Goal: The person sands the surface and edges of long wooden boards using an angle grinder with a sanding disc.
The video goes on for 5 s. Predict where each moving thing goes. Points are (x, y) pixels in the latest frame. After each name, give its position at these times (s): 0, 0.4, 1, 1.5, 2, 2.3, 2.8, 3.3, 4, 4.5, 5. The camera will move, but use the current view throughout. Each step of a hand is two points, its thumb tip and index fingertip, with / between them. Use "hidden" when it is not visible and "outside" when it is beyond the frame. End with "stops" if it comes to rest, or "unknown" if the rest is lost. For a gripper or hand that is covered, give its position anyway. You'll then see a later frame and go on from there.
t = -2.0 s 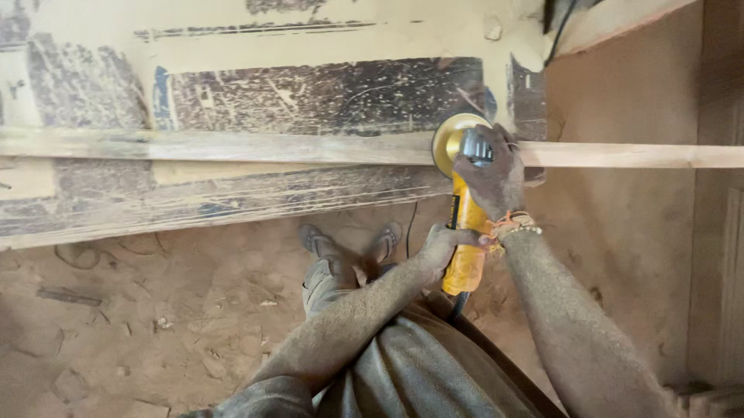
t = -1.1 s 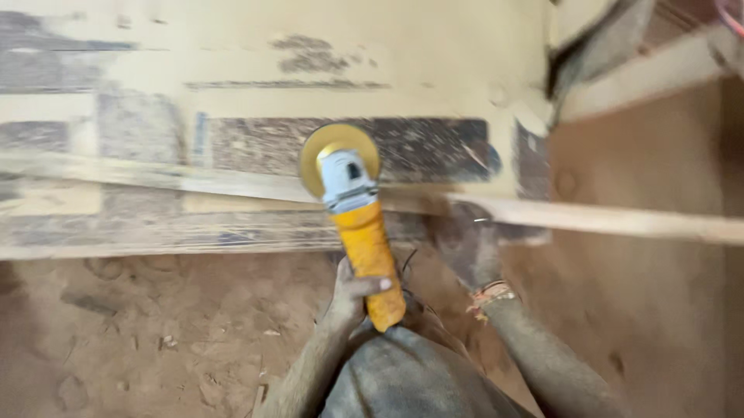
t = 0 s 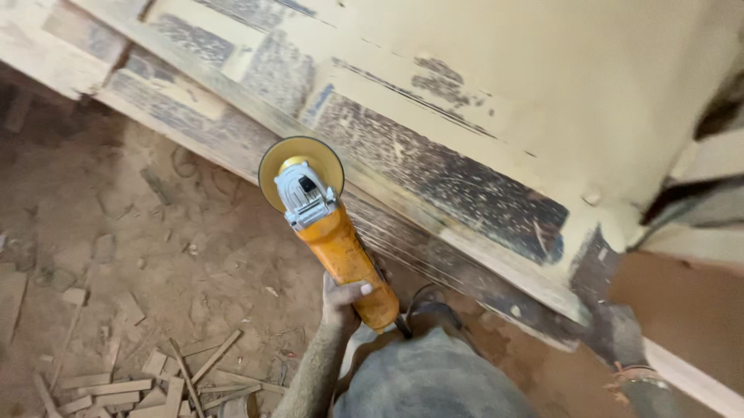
yellow angle grinder: (325, 232) (420, 262) (563, 347) (490, 300) (387, 226) (342, 210) (380, 233) (413, 264) (446, 293) (486, 320) (545, 357)
long narrow wooden board: (418, 215) (470, 250) (457, 234) stops
left hand: (365, 290)/(368, 254) (445, 328)/(446, 298) (564, 395)/(568, 376) (494, 342)/(501, 333) (396, 256)/(405, 248) (354, 236)/(365, 230) (386, 264)/(398, 258) (415, 302)/(426, 293) (446, 330)/(453, 323) (484, 358)/(490, 353) (545, 395)/(548, 387)
right hand: (562, 322)/(577, 291) (597, 348)/(626, 316) (558, 306)/(595, 282) (488, 257)/(514, 234) (379, 187)/(401, 159) (333, 163)/(350, 135) (375, 188)/(399, 164) (416, 220)/(439, 199) (450, 248)/(476, 227) (493, 275)/(523, 257) (560, 309)/(592, 297)

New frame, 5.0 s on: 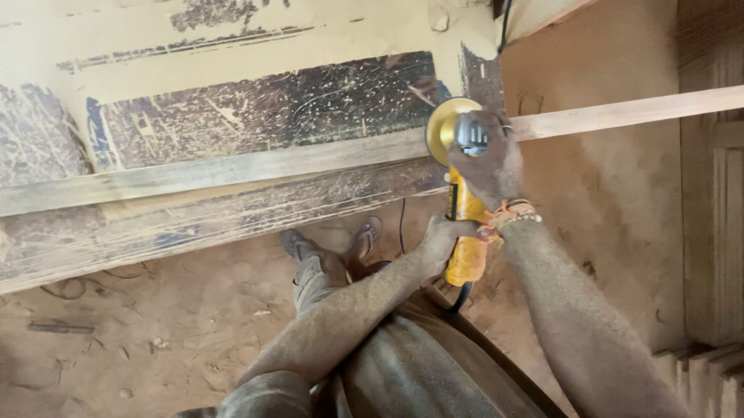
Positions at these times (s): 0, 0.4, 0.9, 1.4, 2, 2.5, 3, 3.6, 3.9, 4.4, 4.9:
yellow angle grinder: (467, 200) (509, 191) (390, 201) (211, 222) (154, 235) (238, 210) (188, 234) (5, 290) (25, 275) (71, 256) (123, 245)
long narrow wooden board: (343, 154) (343, 154) (343, 154) (343, 154) (343, 154) (343, 154) (343, 154) (256, 162) (287, 160) (280, 155) (230, 168)
left hand: (485, 232)/(487, 221) (525, 231)/(526, 217) (412, 235)/(420, 226) (249, 244)/(260, 226) (191, 252)/(203, 234) (266, 239)/(278, 224) (208, 287)/(212, 260) (51, 330)/(61, 297) (72, 316)/(81, 281) (114, 294)/(118, 266) (173, 261)/(181, 238)
right hand: (454, 148)/(471, 116) (504, 142)/(531, 113) (366, 155)/(379, 120) (154, 190)/(146, 147) (93, 210)/(85, 169) (197, 172)/(195, 137) (261, 150)/(265, 122) (224, 202)/(240, 152) (266, 195)/(281, 148) (271, 185)/(275, 136) (55, 230)/(34, 184)

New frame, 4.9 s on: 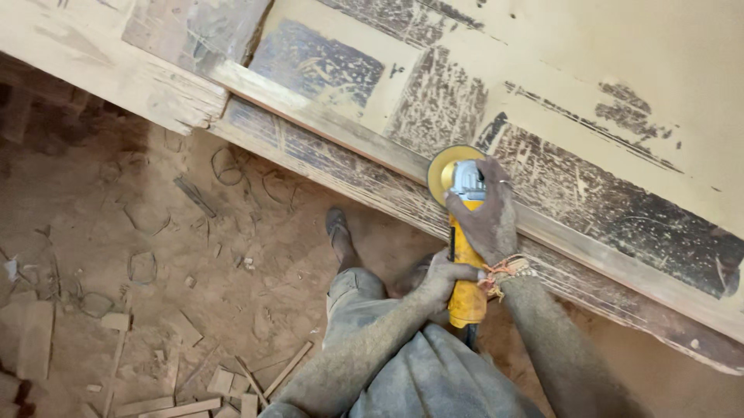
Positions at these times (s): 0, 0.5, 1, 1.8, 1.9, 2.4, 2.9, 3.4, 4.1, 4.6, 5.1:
yellow angle grinder: (464, 237) (394, 196) (318, 157) (326, 172) (332, 175) (368, 194) (394, 207) (424, 227) (496, 276) (571, 315) (552, 303)
left hand: (479, 275)/(484, 257) (412, 226)/(419, 215) (344, 179)/(349, 171) (347, 198)/(357, 183) (352, 201)/(362, 185) (385, 223)/(395, 209) (408, 241)/(418, 228) (434, 258)/(444, 244) (497, 308)/(507, 298) (570, 354)/(573, 346) (553, 340)/(559, 334)
right hand: (447, 194)/(477, 160) (372, 153)/(392, 120) (281, 110)/(291, 69) (293, 129)/(306, 90) (299, 131)/(314, 91) (344, 148)/(361, 110) (377, 160)/(397, 125) (411, 179)/(436, 146) (495, 230)/(525, 203) (578, 268)/(605, 249) (557, 259)/(579, 240)

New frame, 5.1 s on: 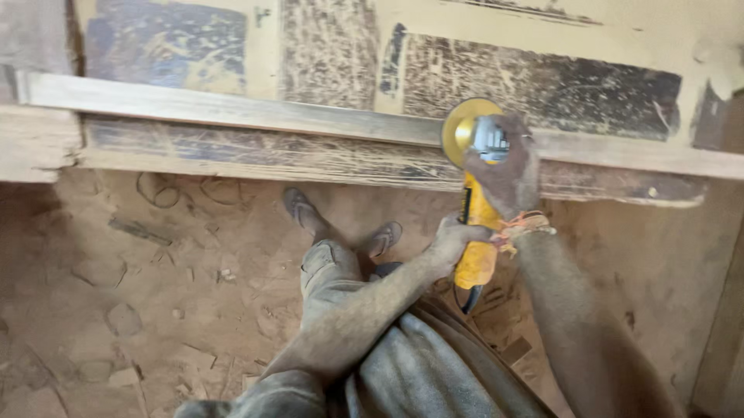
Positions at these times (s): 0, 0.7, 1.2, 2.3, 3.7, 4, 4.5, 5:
yellow angle grinder: (480, 200) (250, 183) (341, 200) (595, 359) (586, 156) (563, 47) outside outside
long narrow wooden board: (552, 145) (552, 145) (552, 145) (552, 145) (482, 140) (468, 127) (496, 152) (478, 150)
left hand: (492, 236)/(498, 227) (263, 206)/(270, 181) (343, 275)/(335, 231) outside/(522, 357) (431, 171)/(431, 102) (411, 138)/(389, 94) (431, 150)/(414, 98) (415, 154)/(406, 104)
right hand: (469, 153)/(485, 124) (156, 150)/(142, 81) (290, 231)/(303, 210) (594, 373)/(600, 351) (594, 200)/(630, 167) (606, 77)/(647, 24) (554, 3)/outside (585, 47)/(628, 12)

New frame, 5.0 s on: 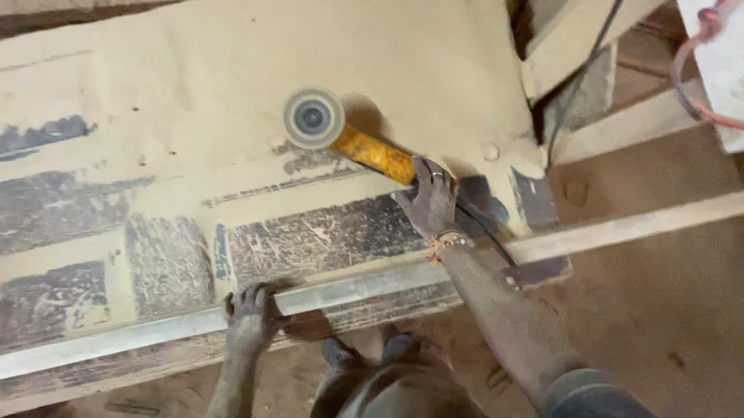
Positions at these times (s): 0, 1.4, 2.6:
yellow angle grinder: (358, 146) (369, 118) (369, 118)
long narrow wooden board: (378, 280) (410, 250) (352, 286)
left hand: (293, 323)/(274, 285) (307, 316)/(284, 288) (185, 375)/(176, 355)
right hand: (396, 195)/(418, 158) (475, 262)/(476, 228) (328, 317)/(329, 275)

